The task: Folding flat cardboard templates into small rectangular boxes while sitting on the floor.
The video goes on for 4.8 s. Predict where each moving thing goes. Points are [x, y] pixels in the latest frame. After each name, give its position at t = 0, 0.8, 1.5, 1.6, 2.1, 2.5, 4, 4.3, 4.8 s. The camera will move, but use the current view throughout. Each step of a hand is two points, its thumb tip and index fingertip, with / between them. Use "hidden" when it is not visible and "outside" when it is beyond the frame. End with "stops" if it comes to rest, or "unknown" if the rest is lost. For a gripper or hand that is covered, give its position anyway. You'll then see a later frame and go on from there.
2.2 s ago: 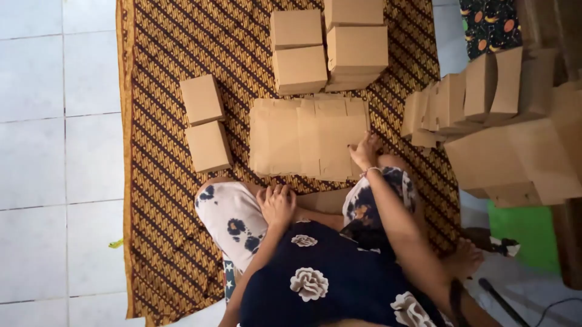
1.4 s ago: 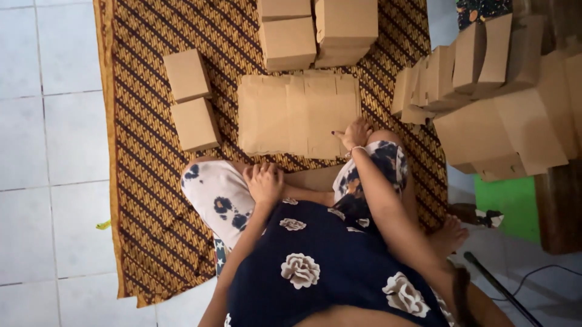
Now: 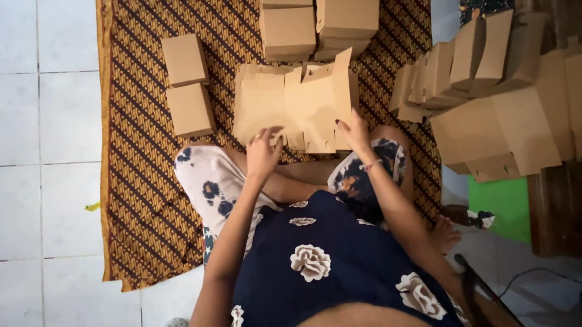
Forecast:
brown cardboard box template: [298, 107] [297, 110] [299, 109] [299, 107] [283, 107] [281, 112] [306, 103] [308, 101] [301, 83]
left hand: [281, 138]/[282, 129] [290, 134]/[293, 123] [286, 139]/[288, 127] [287, 137]/[289, 126] [330, 122]/[288, 98] [282, 119]/[264, 88] [297, 103]/[282, 112] [297, 94]/[292, 98] [302, 98]/[301, 85]
right hand: [336, 122]/[346, 107] [340, 127]/[348, 115] [346, 121]/[353, 108] [348, 119]/[357, 109] [336, 147]/[338, 138] [300, 157]/[296, 130] [345, 75]/[348, 81] [344, 70]/[354, 80] [341, 71]/[352, 76]

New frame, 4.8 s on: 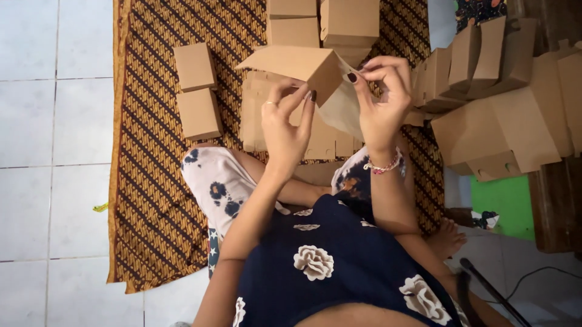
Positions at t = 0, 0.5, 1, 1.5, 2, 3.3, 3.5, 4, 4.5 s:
brown cardboard box template: [314, 82] [299, 81] [299, 82] [299, 79] [300, 78] [288, 73] [295, 82] [312, 80] [278, 79]
left hand: [312, 100]/[310, 88] [320, 105]/[317, 88] [322, 104]/[318, 88] [323, 101]/[319, 85] [324, 102]/[319, 85] [320, 101]/[320, 77] [285, 87]/[294, 72] [274, 96]/[289, 91] [309, 123]/[305, 101]
right hand: [350, 74]/[360, 78] [333, 80]/[344, 88] [335, 80]/[344, 89] [332, 80]/[344, 89] [331, 81]/[344, 92] [333, 78]/[333, 80] [356, 72]/[353, 75] [375, 76]/[383, 63] [341, 123]/[350, 84]

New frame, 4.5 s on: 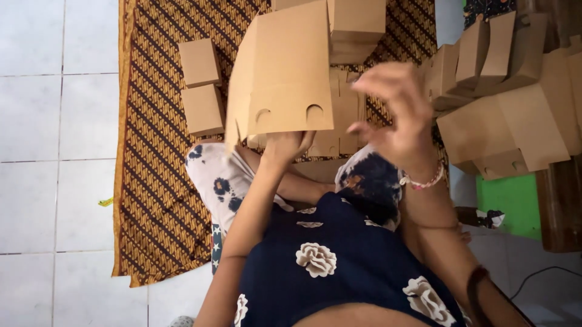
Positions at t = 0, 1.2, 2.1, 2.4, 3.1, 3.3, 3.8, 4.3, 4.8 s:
brown cardboard box template: [282, 77] [296, 105] [281, 103] [280, 103] [282, 97] [282, 96] [281, 97] [279, 93] [278, 92]
left hand: [312, 122]/[309, 100] [336, 111]/[340, 110] [323, 100]/[331, 94] [322, 98]/[331, 92] [327, 102]/[327, 101] [326, 107]/[321, 92] stops
right hand: [344, 122]/[354, 83] [352, 64]/[344, 72] [343, 89]/[344, 89] [343, 92]/[342, 90] [348, 86]/[346, 80] stops

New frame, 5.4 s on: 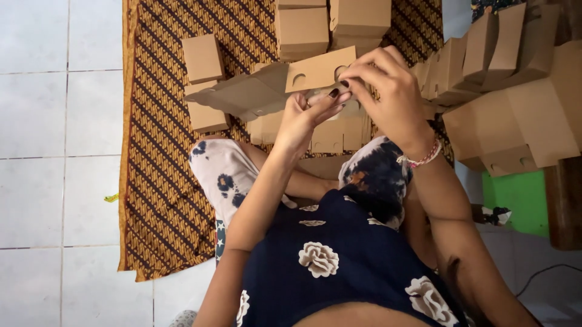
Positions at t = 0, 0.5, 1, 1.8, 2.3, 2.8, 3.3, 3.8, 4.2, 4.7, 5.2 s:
brown cardboard box template: [280, 86] [280, 86] [281, 85] [293, 87] [299, 97] [311, 96] [314, 95] [314, 80] [311, 96] stops
left hand: [332, 99]/[339, 95] [334, 99]/[339, 96] [329, 95]/[340, 93] [339, 110]/[342, 109] [340, 111]/[333, 94] [270, 78]/[312, 85] [296, 91]/[303, 84] [312, 91]/[313, 79] [326, 105]/[327, 94] [325, 98]/[327, 85] [325, 102]/[326, 94]
right hand: [348, 81]/[343, 76] [352, 75]/[352, 72] [352, 78]/[356, 77] [329, 97]/[318, 90] [334, 87]/[334, 89] [338, 90]/[334, 93] [351, 79]/[351, 81] [353, 76]/[357, 76] [344, 81]/[347, 76] stops

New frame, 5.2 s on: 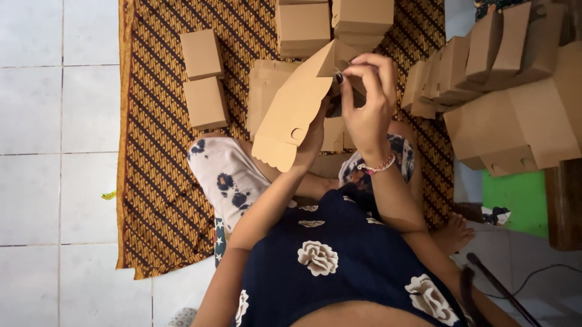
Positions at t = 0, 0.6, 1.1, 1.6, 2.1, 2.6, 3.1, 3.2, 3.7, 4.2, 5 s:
brown cardboard box template: [307, 95] [308, 94] [310, 93] [309, 91] [311, 85] [312, 75] [295, 68] [289, 65] [303, 73] [302, 78] [321, 64]
left hand: [324, 100]/[326, 92] [325, 99]/[330, 89] [325, 102]/[326, 93] [324, 98]/[326, 91] [322, 93]/[328, 87] [313, 80]/[318, 80] [287, 68]/[285, 59] [275, 68]/[270, 56] [248, 77]/[262, 66] [250, 90]/[259, 85] [309, 107]/[298, 78]
right hand: [343, 77]/[346, 72] [343, 77]/[345, 73] [344, 81]/[347, 75] [335, 78]/[341, 77] [336, 76]/[341, 77] [326, 85]/[327, 83] [352, 87]/[349, 77] [371, 82]/[370, 69] [361, 81]/[386, 48] [363, 71]/[367, 66] [366, 69]/[368, 66]

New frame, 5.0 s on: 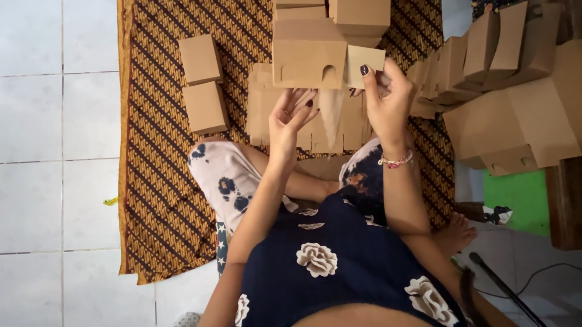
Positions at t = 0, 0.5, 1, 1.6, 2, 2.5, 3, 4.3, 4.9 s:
brown cardboard box template: [318, 68] [313, 72] [311, 82] [302, 78] [297, 76] [295, 74] [290, 72] stops
left hand: [308, 110]/[296, 82] [293, 93]/[301, 92] [281, 92]/[284, 85] [266, 89]/[270, 78] [261, 85]/[265, 73] [266, 84]/[269, 72] [274, 85]/[274, 69] [313, 104]/[287, 70] [323, 110]/[279, 70]
right hand: [363, 72]/[365, 69] [359, 74]/[361, 72] [360, 71]/[360, 59] [357, 70]/[343, 64] [348, 75]/[331, 75] [338, 78]/[324, 78] [328, 84]/[327, 80] [324, 83]/[318, 75] [321, 83]/[317, 78]

